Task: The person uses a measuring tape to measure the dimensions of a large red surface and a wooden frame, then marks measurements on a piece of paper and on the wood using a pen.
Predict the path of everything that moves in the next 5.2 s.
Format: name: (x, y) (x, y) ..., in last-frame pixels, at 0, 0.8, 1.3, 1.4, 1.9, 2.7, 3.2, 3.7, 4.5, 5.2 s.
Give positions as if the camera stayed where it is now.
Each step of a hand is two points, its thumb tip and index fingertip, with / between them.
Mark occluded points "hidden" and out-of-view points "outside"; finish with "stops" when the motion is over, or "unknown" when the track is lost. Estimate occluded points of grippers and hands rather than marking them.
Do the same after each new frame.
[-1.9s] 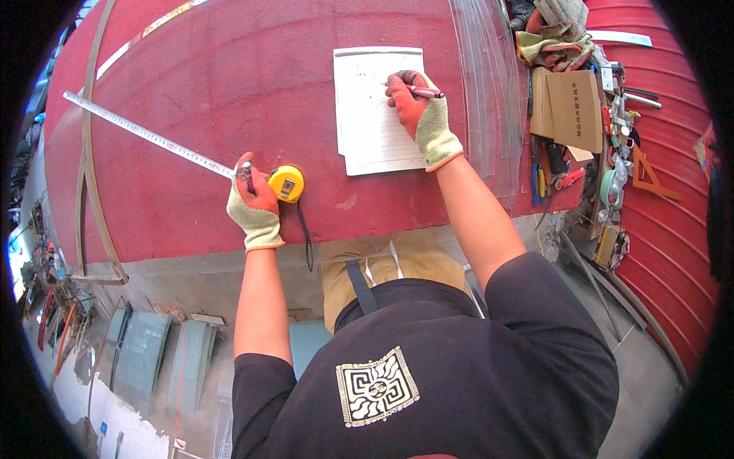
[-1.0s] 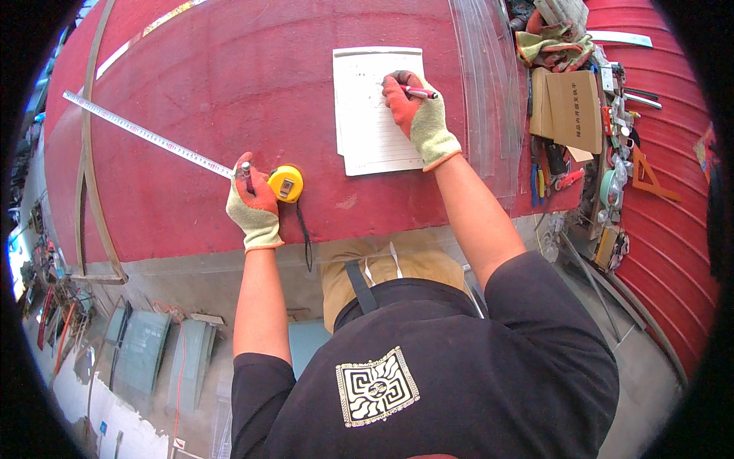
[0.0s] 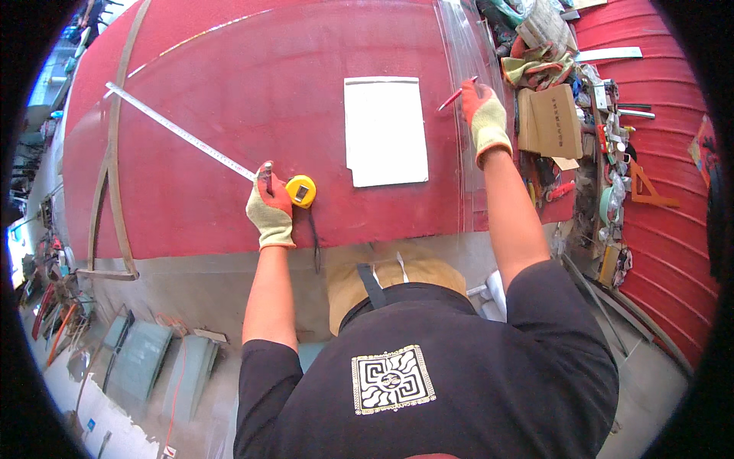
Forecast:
yellow tape measure: (300, 190) (358, 264) (358, 325) (360, 327) (352, 340) (308, 350) stops
purple pen-shaped glass cutter: (268, 179) (320, 221) (255, 157) (287, 167) (294, 212) (244, 192) stops
left hand: (269, 175)/(268, 164) (336, 222)/(337, 203) (269, 161)/(276, 149) (301, 179)/(307, 167) (304, 225)/(310, 215) (257, 205)/(265, 201) (263, 205)/(272, 202) (262, 205)/(271, 203) stops
right hand: (465, 83)/(479, 89) (340, 247)/(322, 243) (355, 299)/(350, 311) (356, 302)/(348, 313) (351, 317)/(342, 327) (309, 326)/(306, 336) (305, 327)/(303, 336) (306, 328)/(304, 338) stops

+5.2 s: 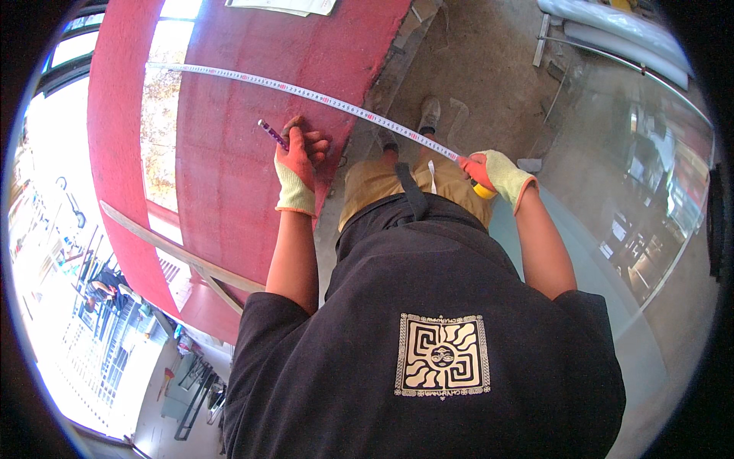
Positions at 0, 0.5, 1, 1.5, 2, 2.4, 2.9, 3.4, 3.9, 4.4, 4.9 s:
yellow tape measure: (483, 188) (489, 191) (503, 108) (496, 40) (483, 86) (451, 125) (393, 120) (387, 136) (371, 144) (345, 183) (382, 195)
purple pen-shaped glass cutter: (275, 135) (284, 136) (277, 138) hidden hidden (296, 196) (298, 204) (373, 165) (360, 181) (321, 190) (353, 224)
right hand: (461, 163)/(470, 176) (471, 167)/(466, 176) (482, 74)/(465, 93) (485, 18)/(459, 32) (445, 52)/(428, 72) (413, 97)/(397, 105) (382, 146)/(367, 124) (384, 166)/(360, 155) (358, 179)/(355, 165) (349, 221)/(285, 170) (385, 238)/(322, 200)

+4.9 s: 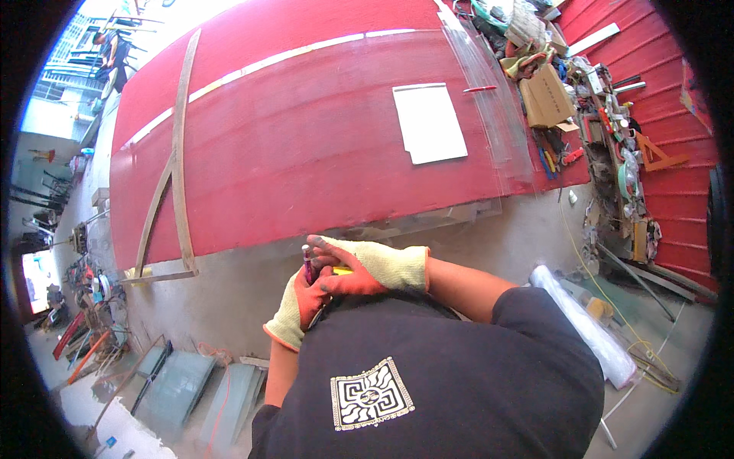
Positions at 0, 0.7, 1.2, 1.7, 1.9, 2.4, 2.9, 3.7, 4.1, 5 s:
yellow tape measure: (342, 271) (299, 288) (339, 291) (277, 211) (257, 212) (205, 209) (181, 199) (206, 189) (234, 186) (261, 184)
purple pen-shaped glass cutter: (309, 266) (194, 290) (127, 331) (169, 318) (182, 294) (189, 278) (181, 279) (170, 285) (168, 288) (164, 287)
left hand: (331, 270)/(335, 266) (209, 287)/(207, 277) (124, 318)/(127, 314) (170, 310)/(177, 307) (185, 289)/(194, 288) (187, 273)/(198, 274) (180, 275)/(188, 274) (167, 278)/(181, 279) (166, 277)/(177, 275) (166, 277)/(172, 277)
right hand: (327, 287)/(315, 238) (285, 298)/(292, 291) (324, 295)/(336, 294) (264, 208)/(271, 210) (244, 203)/(248, 207) (196, 202)/(201, 207) (170, 200)/(179, 198) (196, 186)/(209, 181) (224, 178)/(238, 176) (247, 169)/(263, 168)

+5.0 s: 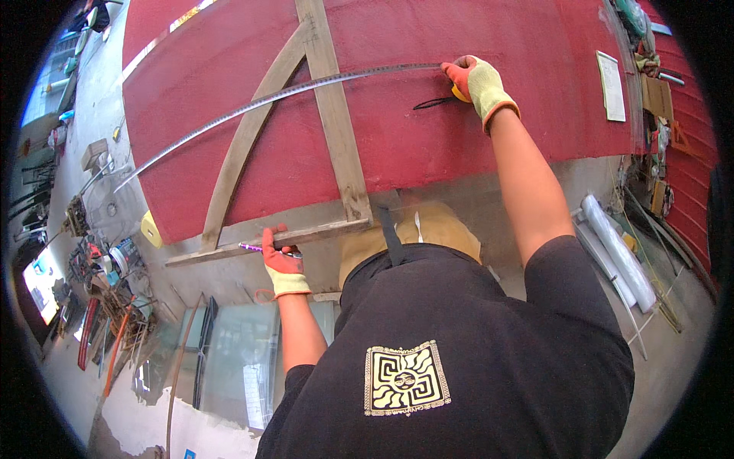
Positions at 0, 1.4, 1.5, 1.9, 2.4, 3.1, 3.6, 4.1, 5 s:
yellow tape measure: (460, 91) (447, 91) (447, 91) (448, 91) (447, 91) (447, 90) (446, 91) (446, 89) (470, 131)
purple pen-shaped glass cutter: (262, 249) (266, 248) (265, 248) (265, 248) (264, 249) (273, 251) (272, 264) (273, 263) (294, 273)
left hand: (264, 232)/(272, 229) (271, 230)/(277, 228) (271, 230)/(277, 228) (267, 232)/(274, 229) (267, 231)/(273, 229) (263, 238)/(271, 234) (267, 250)/(273, 249) (271, 251)/(275, 255) (293, 263)/(299, 258)
right hand: (443, 68)/(456, 71) (428, 67)/(441, 68) (428, 67)/(440, 68) (428, 67)/(440, 69) (428, 67)/(440, 69) (429, 68)/(441, 69) (428, 68)/(441, 70) (429, 67)/(441, 68) (440, 122)/(437, 126)

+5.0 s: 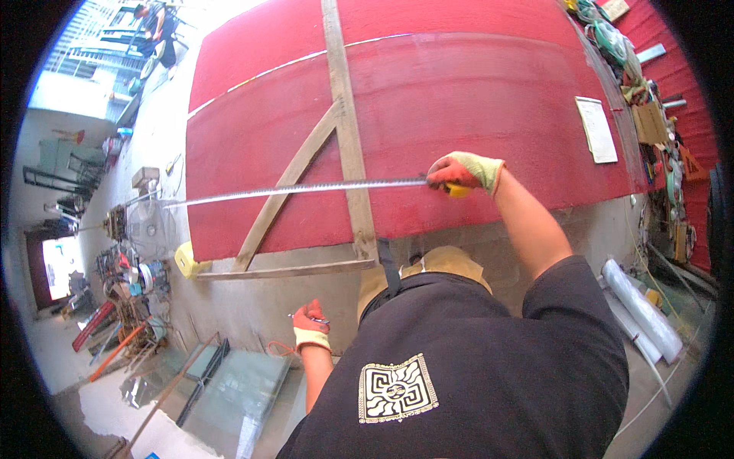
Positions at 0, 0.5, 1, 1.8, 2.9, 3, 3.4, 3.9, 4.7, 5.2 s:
yellow tape measure: (456, 187) (447, 199) (452, 181) (453, 164) (455, 155) stops
purple pen-shaped glass cutter: (307, 318) (296, 318) (308, 292) (299, 281) (297, 297) (297, 297) (296, 299) (304, 299) (310, 292) (310, 292)
left hand: (308, 308)/(314, 305) (289, 309)/(299, 302) (303, 283)/(308, 280) (301, 274)/(307, 274) (291, 285)/(299, 285) (291, 285)/(299, 286) (288, 286)/(298, 282) (285, 283)/(295, 280) (280, 275)/(288, 270) (282, 278)/(288, 270)
right hand: (430, 181)/(430, 185) (426, 186)/(427, 195) (438, 164)/(441, 171) (444, 153)/(452, 156) (448, 138)/(460, 140) stops

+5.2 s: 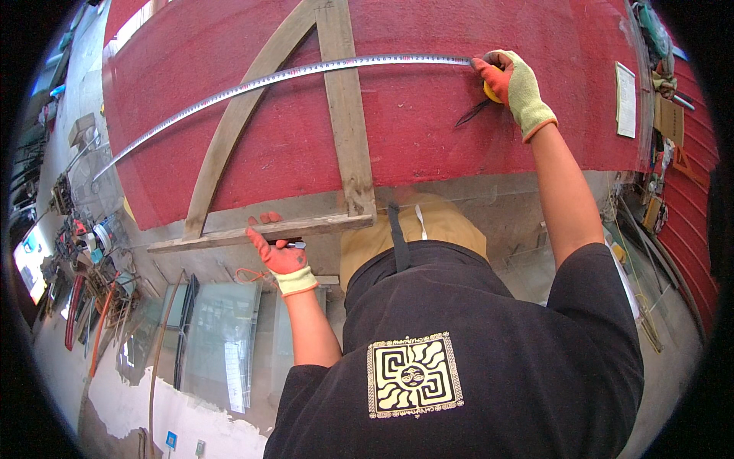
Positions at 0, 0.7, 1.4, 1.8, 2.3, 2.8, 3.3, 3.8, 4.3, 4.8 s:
yellow tape measure: (491, 91) (490, 88) (518, 85) (511, 108) (504, 116) (510, 119) (517, 124) stops
purple pen-shaped glass cutter: (282, 243) (283, 268) (276, 245) (279, 239) (263, 281) (250, 200) (294, 125) (343, 140) (341, 185) (361, 210)
left hand: (246, 235)/(251, 216) (255, 256)/(267, 241) (259, 232)/(270, 222) (267, 232)/(272, 215) (246, 272)/(251, 260) (222, 191)/(236, 160) (280, 107)/(307, 74) (357, 155)/(377, 168) (349, 205)/(344, 209) (357, 232)/(349, 216)
right hand: (475, 61)/(484, 64) (473, 60)/(482, 64) (490, 64)/(490, 70) (487, 81)/(482, 91) (506, 84)/(492, 84) (495, 79)/(513, 65) (361, 164)/(375, 115) (373, 118)/(334, 97) (367, 207)/(352, 168) (388, 216)/(388, 194)

